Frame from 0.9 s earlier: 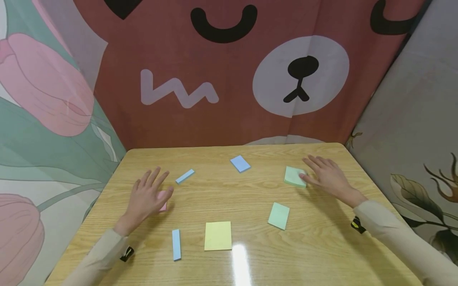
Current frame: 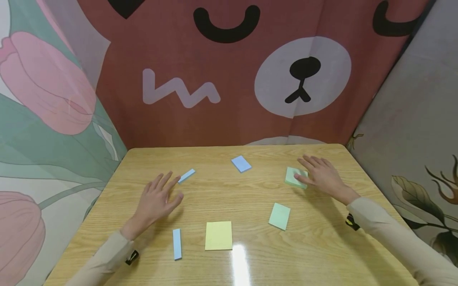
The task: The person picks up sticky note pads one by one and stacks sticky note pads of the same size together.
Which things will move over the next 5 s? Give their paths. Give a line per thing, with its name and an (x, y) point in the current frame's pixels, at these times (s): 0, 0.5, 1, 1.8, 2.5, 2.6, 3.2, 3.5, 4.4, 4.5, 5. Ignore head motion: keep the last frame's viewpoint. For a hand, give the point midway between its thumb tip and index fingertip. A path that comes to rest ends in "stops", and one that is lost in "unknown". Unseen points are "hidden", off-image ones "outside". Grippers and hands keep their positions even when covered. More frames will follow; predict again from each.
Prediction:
left hand: (182, 187) (189, 192) (194, 195) (204, 203) (211, 212) (212, 213) (218, 221) (221, 226) (222, 235) (223, 236) (224, 239)
right hand: (300, 169) (299, 170) (297, 173) (296, 175) stops

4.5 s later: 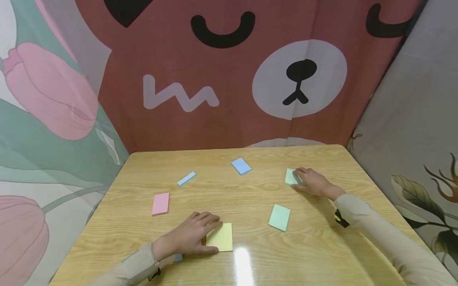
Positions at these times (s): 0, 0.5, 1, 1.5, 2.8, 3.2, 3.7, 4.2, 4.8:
yellow square sticky note pad: (220, 237) (220, 237) (220, 237) (219, 237) (219, 225) (219, 220) (221, 211) (223, 207) (223, 206)
left hand: (223, 237) (224, 241) (225, 241) (225, 240) (222, 229) (223, 223) (224, 215) (226, 210) (226, 208)

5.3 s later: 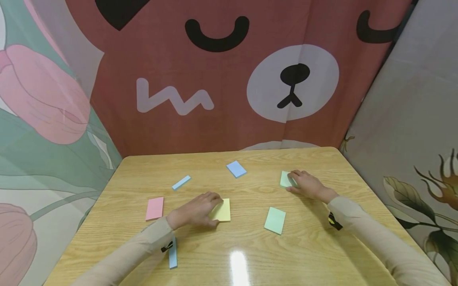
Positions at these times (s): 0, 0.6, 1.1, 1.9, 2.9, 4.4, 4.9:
left hand: (223, 212) (223, 212) (223, 211) (217, 212) stops

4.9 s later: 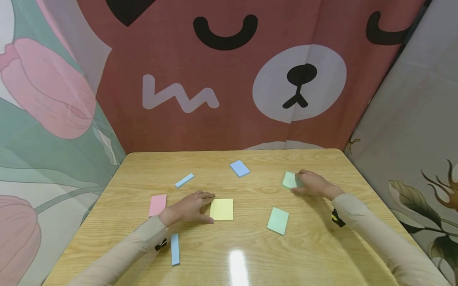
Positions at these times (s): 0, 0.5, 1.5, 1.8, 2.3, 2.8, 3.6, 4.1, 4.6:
green square sticky note pad: (293, 181) (291, 181) (292, 181) (290, 180) (287, 180) (283, 182) (275, 186) (269, 188) (266, 191)
right hand: (296, 184) (295, 184) (295, 182) (294, 182) (290, 182) (286, 183) (277, 187) (272, 190) (269, 193)

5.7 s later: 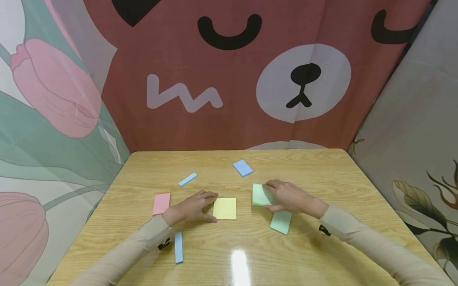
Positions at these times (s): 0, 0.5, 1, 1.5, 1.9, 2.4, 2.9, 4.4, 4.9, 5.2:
green square sticky note pad: (263, 195) (258, 198) (252, 201) (248, 202) (243, 203) (236, 203) (233, 204) (226, 207) stops
right hand: (266, 196) (260, 199) (255, 202) (250, 204) (245, 204) (238, 206) (234, 207) (228, 209) stops

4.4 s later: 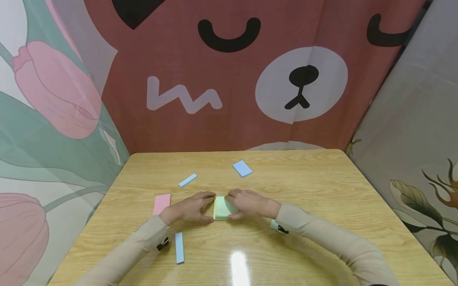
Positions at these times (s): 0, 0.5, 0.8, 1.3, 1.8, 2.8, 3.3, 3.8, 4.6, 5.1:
right hand: (228, 209) (226, 209) (226, 210) (229, 210) (229, 210) (233, 208) (233, 208) (231, 212) (227, 221) (223, 230)

